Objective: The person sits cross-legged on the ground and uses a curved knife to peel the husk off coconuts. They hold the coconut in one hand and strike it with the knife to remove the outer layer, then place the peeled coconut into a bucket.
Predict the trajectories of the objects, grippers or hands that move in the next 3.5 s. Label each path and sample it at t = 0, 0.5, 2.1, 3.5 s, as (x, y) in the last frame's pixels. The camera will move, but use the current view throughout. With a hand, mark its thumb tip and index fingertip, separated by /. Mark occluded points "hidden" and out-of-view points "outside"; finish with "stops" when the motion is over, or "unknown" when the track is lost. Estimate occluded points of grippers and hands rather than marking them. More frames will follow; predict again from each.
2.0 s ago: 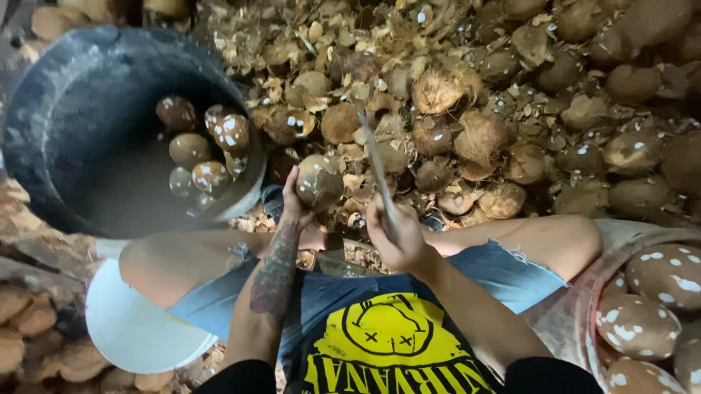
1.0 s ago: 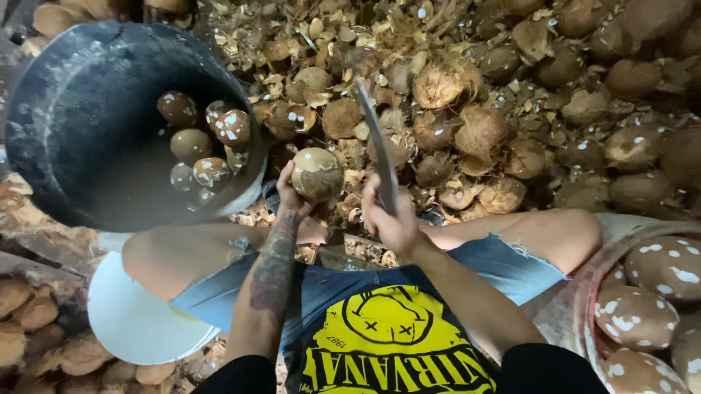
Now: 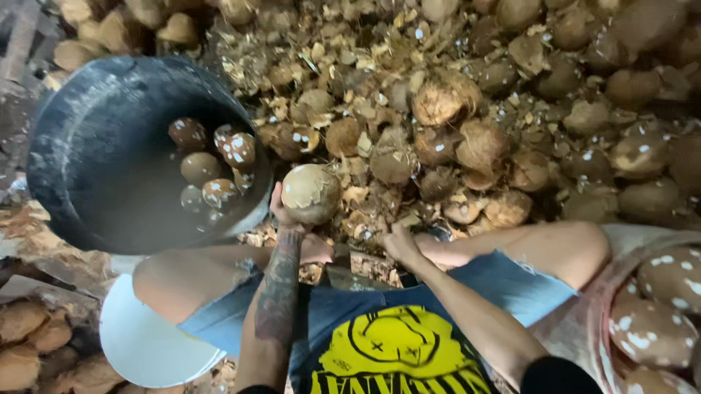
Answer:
curved knife: (378, 210) (352, 207) (392, 246) (350, 201)
left hand: (276, 183)/(308, 171) (289, 181)/(314, 176) (287, 179)/(302, 175) (273, 183)/(294, 173)
right hand: (375, 238)/(379, 252) (364, 238)/(365, 241) (354, 241)/(352, 236) (352, 241)/(355, 240)

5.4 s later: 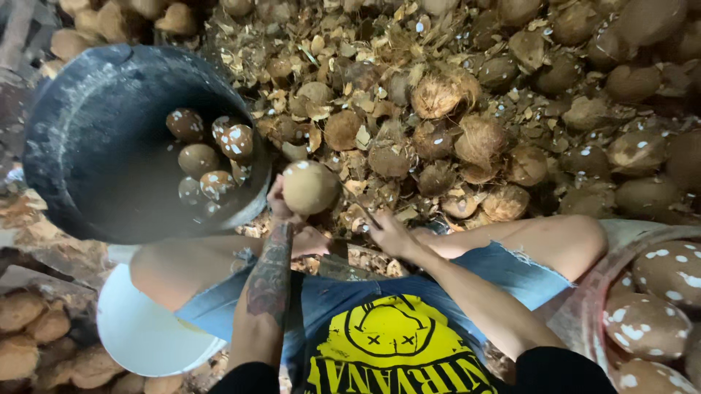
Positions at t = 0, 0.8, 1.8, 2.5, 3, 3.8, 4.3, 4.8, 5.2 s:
curved knife: (363, 211) (338, 208) (343, 211) (356, 216) (370, 202) (353, 209) (363, 210) (368, 208) (341, 205)
left hand: (275, 178)/(300, 169) (277, 179)/(294, 173) (286, 173)/(305, 171) (281, 176)/(310, 174) (284, 181)/(312, 178) (291, 177)/(314, 177) (282, 181)/(301, 176) (287, 175)/(308, 177) (299, 168)/(312, 172)
right hand: (371, 245)/(375, 250) (354, 242)/(355, 235) (357, 245)/(360, 233) (358, 245)/(364, 237) (367, 245)/(369, 224) (363, 244)/(363, 240) (362, 241)/(360, 232) (362, 238)/(365, 240) (364, 244)/(360, 227)

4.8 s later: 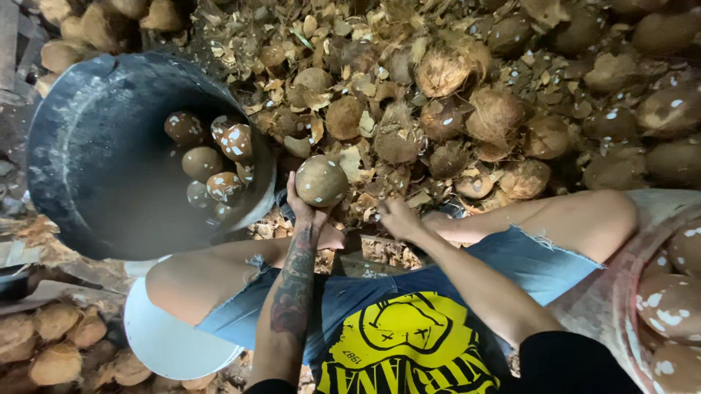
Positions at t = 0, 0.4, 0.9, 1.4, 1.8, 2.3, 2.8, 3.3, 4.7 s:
peeled coconut with white spots: (321, 181) (323, 179) (324, 185) (320, 182) (323, 182) (317, 170) (244, 136) (196, 123) (188, 113)
curved knife: (378, 201) (349, 200) (365, 128) (365, 93) (364, 92) (371, 92) stops
left hand: (290, 175)/(313, 174) (302, 166)/(317, 168) (301, 169)/(316, 174) (296, 169)/(311, 172) (300, 168)/(313, 173) (287, 161)/(301, 157) (167, 154)/(218, 131) (138, 137)/(180, 120) (144, 126)/(184, 104)
right hand: (374, 233)/(378, 233) (377, 238)/(371, 221) (373, 161)/(378, 144) (383, 120)/(382, 92) (388, 120)/(384, 101) (335, 161)/(336, 152) (240, 147)/(259, 115) (178, 133)/(205, 101) (232, 99)/(215, 66)

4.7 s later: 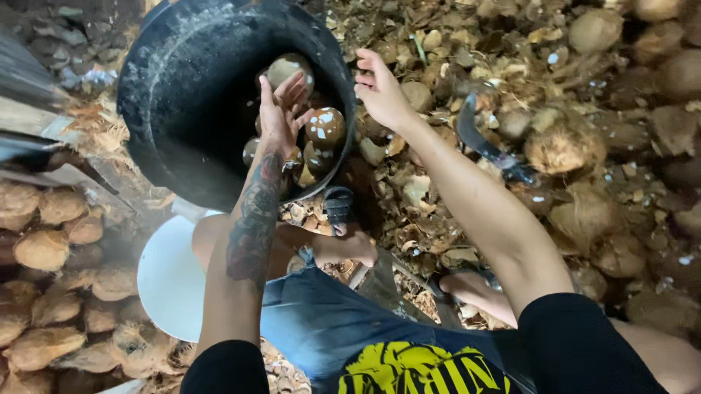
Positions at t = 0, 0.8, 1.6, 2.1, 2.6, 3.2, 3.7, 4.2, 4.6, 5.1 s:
fibrous brown coconut: hidden (356, 173) (359, 184) (396, 161) (517, 200) (514, 182) (506, 178) (533, 187) (530, 198) (530, 210)
left hand: (260, 79)/(302, 72) (393, 187)/(366, 173) (385, 192)/(343, 171) (410, 170)/(389, 150) (497, 234)/(513, 174) (503, 224)/(523, 178) (505, 215)/(511, 158) (533, 216)/(537, 165) (525, 236)/(542, 179) (519, 237)/(526, 169)
right hand: (356, 91)/(355, 52) (485, 175)/(492, 152) (485, 188)/(492, 167) (490, 201)/(496, 179) (525, 201)/(527, 190) (508, 195)/(517, 191) (509, 179)/(516, 177) (555, 171)/(548, 181) (565, 177)/(555, 184) (579, 190)/(568, 194)

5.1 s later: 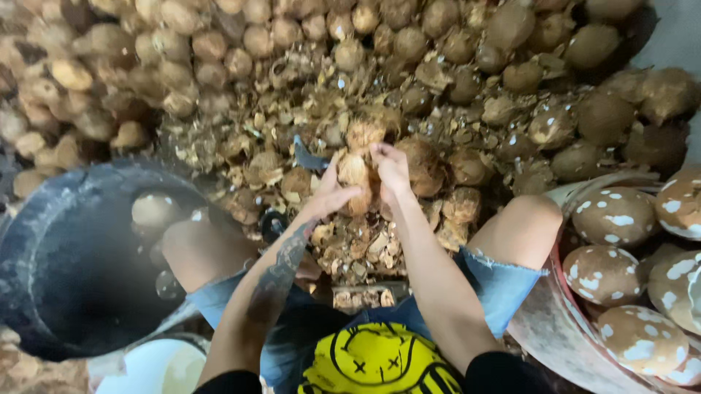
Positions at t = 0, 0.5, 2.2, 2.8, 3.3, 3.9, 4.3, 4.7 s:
fibrous brown coconut: (356, 181) (339, 180) (310, 192) (306, 177) (308, 171) (329, 196) (328, 185) (308, 178)
strip of coconut husk: hidden hidden (407, 135) (362, 86) (348, 101) hidden hidden hidden
strip of coconut husk: hidden hidden hidden hidden hidden hidden (390, 133) (375, 87)
left hand: (367, 203)/(342, 159) (345, 198)/(325, 147) (340, 180)/(343, 175) (282, 166)/(305, 163) (285, 157)/(307, 157) (333, 183)/(341, 182) (317, 170)/(334, 159) (290, 166)/(311, 166)
right hand: (372, 149)/(368, 156) (369, 145)/(361, 147) (454, 103)/(445, 105) (369, 73)/(382, 80) (321, 143)/(321, 146) (355, 147)/(347, 176) (434, 104)/(416, 119) (411, 53)/(409, 60)

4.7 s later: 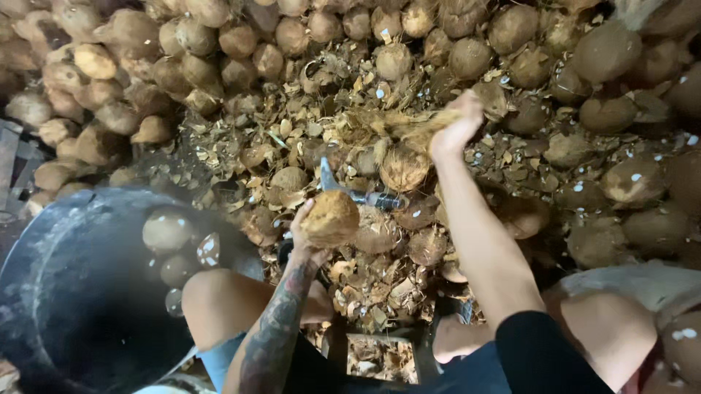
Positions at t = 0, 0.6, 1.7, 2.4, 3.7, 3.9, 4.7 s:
fibrous brown coconut: (330, 218) (340, 202) (355, 228) (369, 232) (352, 222) (351, 211) (330, 214)
strip of coconut husk: (422, 124) (379, 131) (379, 131) (379, 131) (379, 131) (379, 131) hidden
tuft of coconut husk fiber: hidden hidden hidden hidden (505, 148) (476, 153) (378, 129)
left hand: (311, 204)/(335, 203) (331, 187)/(350, 189) (350, 205)/(377, 216) (385, 198)/(382, 218) (340, 208)/(357, 197) (327, 189)/(348, 192) (310, 198)/(327, 200)
right hand: (474, 92)/(469, 99) (340, 189)/(341, 200) (555, 124)/(514, 151) (361, 185)/(362, 221) (553, 131)/(536, 136) (497, 147)/(489, 142) (397, 119)/(422, 118)

